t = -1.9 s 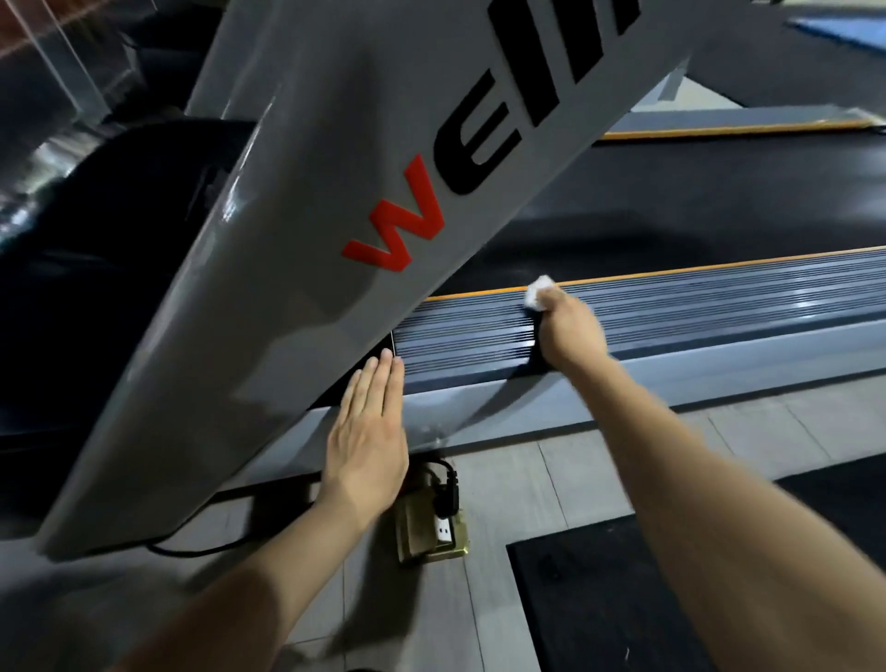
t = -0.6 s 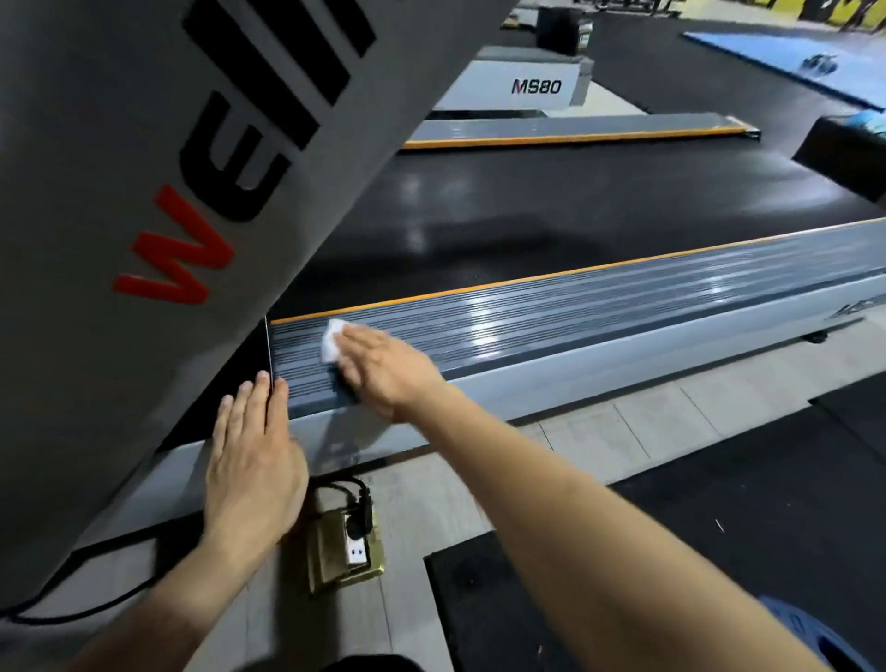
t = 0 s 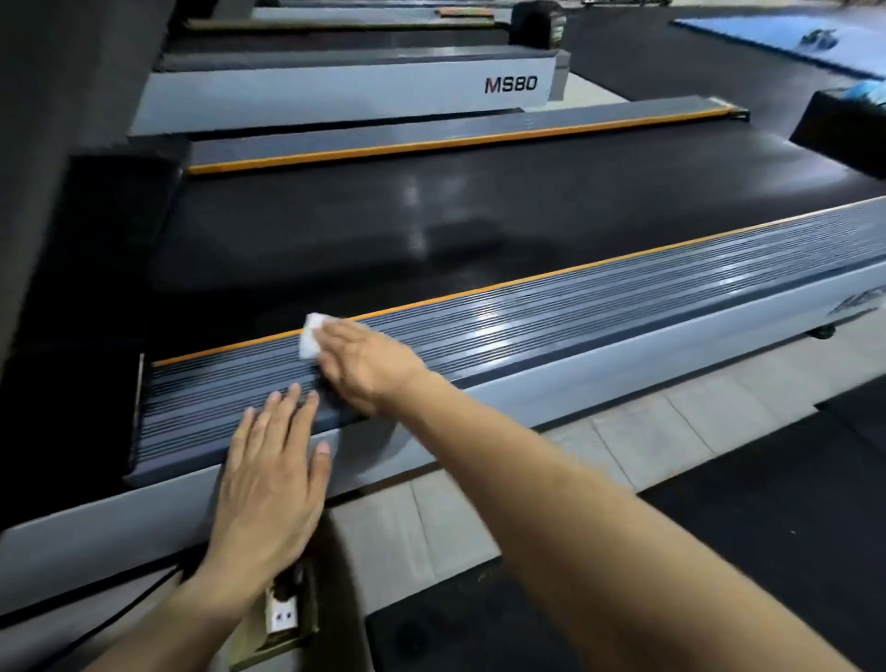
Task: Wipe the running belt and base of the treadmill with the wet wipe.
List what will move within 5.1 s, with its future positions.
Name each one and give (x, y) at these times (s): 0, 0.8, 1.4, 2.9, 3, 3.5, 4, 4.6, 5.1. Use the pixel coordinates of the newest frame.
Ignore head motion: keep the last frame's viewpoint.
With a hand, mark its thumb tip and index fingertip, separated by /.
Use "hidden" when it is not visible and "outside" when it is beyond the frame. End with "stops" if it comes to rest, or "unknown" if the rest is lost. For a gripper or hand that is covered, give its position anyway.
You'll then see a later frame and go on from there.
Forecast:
white wet wipe: (316, 335) (604, 292) (599, 311) (684, 292) (673, 294) (654, 297) (733, 241) (762, 222) (746, 227)
left hand: (323, 440)/(310, 404) (386, 411)/(365, 367) (441, 398)/(424, 355) (571, 292)/(569, 278) (571, 293)/(567, 279) (565, 295)/(563, 281) (658, 282)/(650, 264) (657, 272)/(654, 256) (654, 272)/(652, 256)
right hand: (327, 350)/(319, 345) (607, 312)/(603, 307) (595, 332)/(591, 318) (692, 312)/(689, 292) (681, 312)/(676, 295) (655, 312)/(655, 290) (734, 252)/(735, 244) (767, 231)/(762, 226) (750, 240)/(748, 230)

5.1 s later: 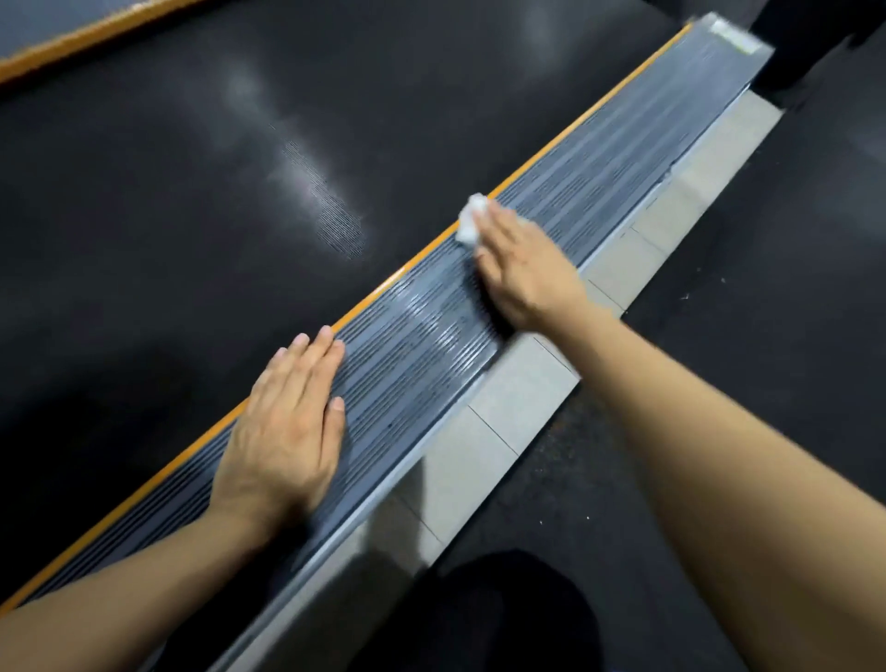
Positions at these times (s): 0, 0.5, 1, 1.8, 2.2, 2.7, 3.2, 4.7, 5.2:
white wet wipe: (472, 220) (402, 337) (407, 365) (608, 96) (704, 20) (742, 25) (659, 92) (630, 157) (611, 200)
left hand: (335, 398)/(335, 345) (335, 396)/(338, 345) (340, 398)/(339, 345) (601, 178)/(570, 149) (599, 161)/(583, 125) (600, 160)/(583, 125) (595, 158)/(581, 127) (601, 149)/(581, 126) (609, 138)/(580, 129)
right hand: (478, 252)/(480, 214) (426, 370)/(405, 321) (425, 409)/(405, 347) (621, 110)/(612, 82) (708, 25)/(700, 20) (733, 36)/(729, 28) (659, 130)/(639, 124) (636, 179)/(612, 173) (622, 213)/(596, 209)

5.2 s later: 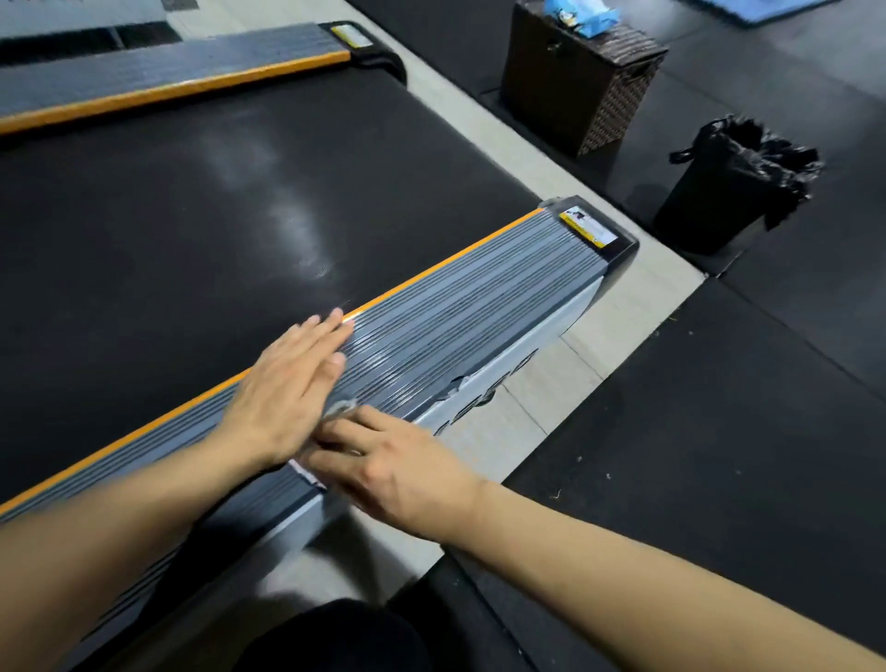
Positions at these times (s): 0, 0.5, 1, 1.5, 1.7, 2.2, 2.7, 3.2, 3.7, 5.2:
white wet wipe: (324, 441) (537, 255) (551, 201) (593, 220) (630, 223) (632, 224) (579, 268) (602, 204) (601, 219) outside
left hand: (340, 356)/(348, 323) (495, 319)/(494, 273) (500, 315)/(500, 271) (500, 316)/(498, 273) (500, 315)/(498, 272) (500, 317)/(497, 275) (514, 326)/(504, 284) (593, 262)/(578, 246) (592, 260)/(579, 240) outside
right hand: (324, 467)/(305, 448) (530, 262)/(527, 254) (560, 210)/(542, 208) (605, 244)/(586, 224) (648, 244)/(630, 223) (641, 244)/(627, 230) (588, 294)/(571, 267) (616, 212)/(596, 210) (617, 224)/(598, 224) outside

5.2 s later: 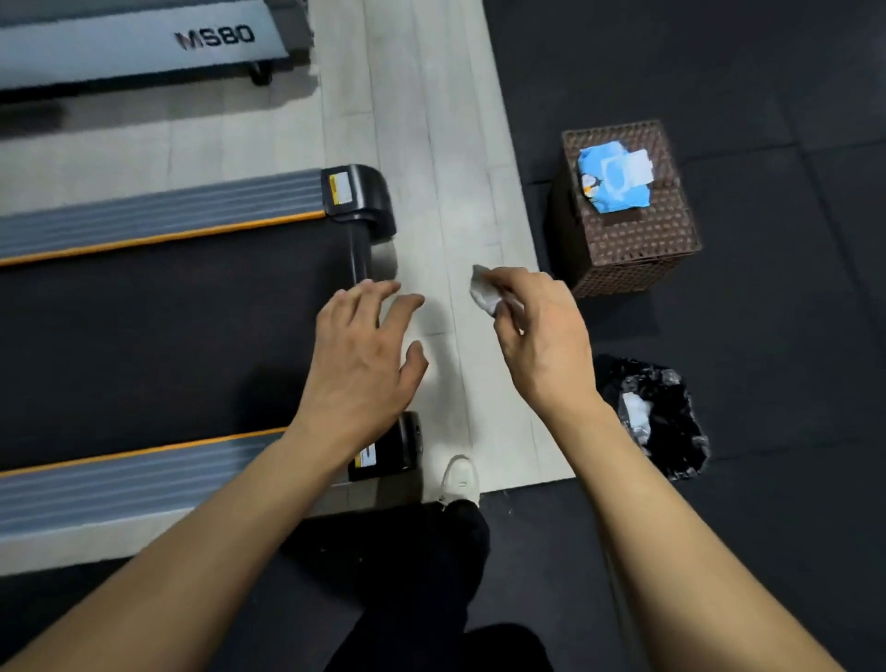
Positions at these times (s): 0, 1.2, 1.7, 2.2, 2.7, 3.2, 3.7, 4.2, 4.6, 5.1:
white wet wipe: (486, 291) outside outside outside outside outside outside outside outside outside
left hand: (413, 346)/(409, 304) outside outside outside outside outside outside outside outside outside
right hand: (507, 311)/(491, 277) outside outside outside outside outside outside outside outside outside

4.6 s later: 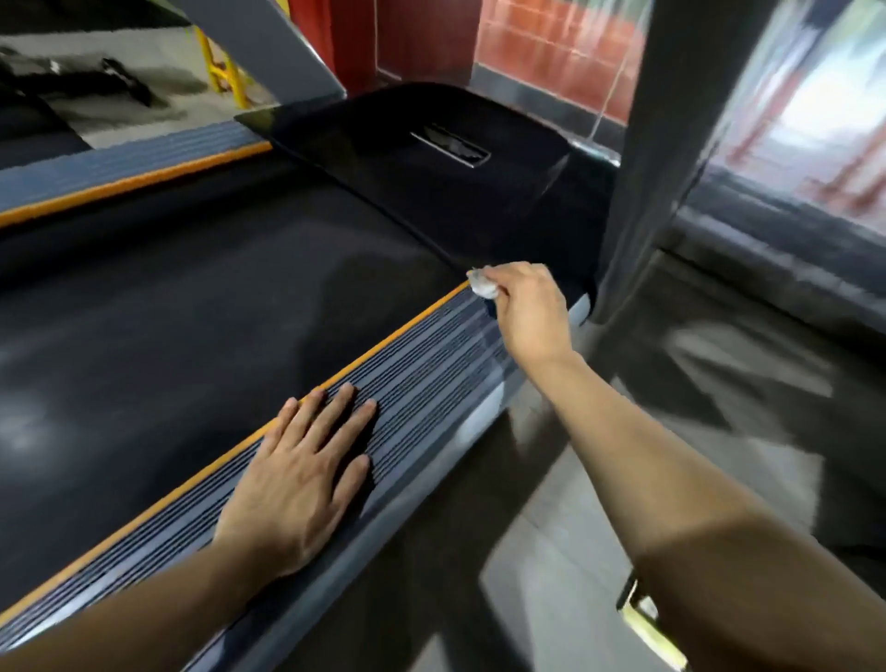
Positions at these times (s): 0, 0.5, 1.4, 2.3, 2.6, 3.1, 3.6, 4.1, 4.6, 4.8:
white wet wipe: (482, 284) (464, 287) (498, 312) (454, 326) (408, 344) (270, 430) (256, 496) (303, 497) (231, 538) (395, 374)
left hand: (363, 453)/(369, 396) (365, 448)/(369, 391) (365, 450)/(373, 391) (341, 452)/(323, 395) (191, 616)/(197, 522) (187, 623)/(189, 526) (182, 629)/(186, 526) (176, 629)/(183, 521) (140, 628)/(139, 521) outside/(80, 593)
right hand: (497, 294)/(483, 306) (469, 308)/(456, 297) (520, 322)/(507, 305) (433, 348)/(452, 317) (383, 366)/(399, 328) (258, 501)/(261, 439) (239, 584)/(241, 498) (288, 585)/(291, 494) (213, 634)/(219, 535) (336, 403)/(390, 355)

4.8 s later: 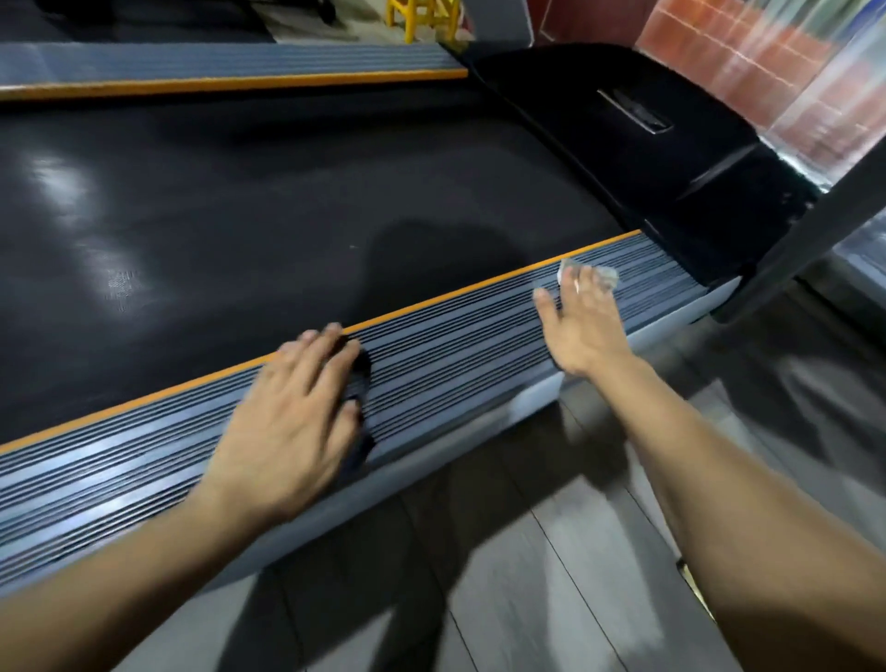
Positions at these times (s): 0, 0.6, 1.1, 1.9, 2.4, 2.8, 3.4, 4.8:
white wet wipe: (586, 277) (552, 284) (426, 342) (335, 412) (146, 488) (231, 385) (10, 460) outside
left hand: (351, 401)/(348, 350) (186, 446)/(176, 385) (96, 540)/(117, 448) outside outside outside outside outside
right hand: (541, 282)/(573, 266) (521, 306)/(540, 280) (383, 384)/(401, 333) (267, 465)/(326, 398) (73, 604)/(148, 485) (157, 448)/(234, 372) outside/(18, 464) outside

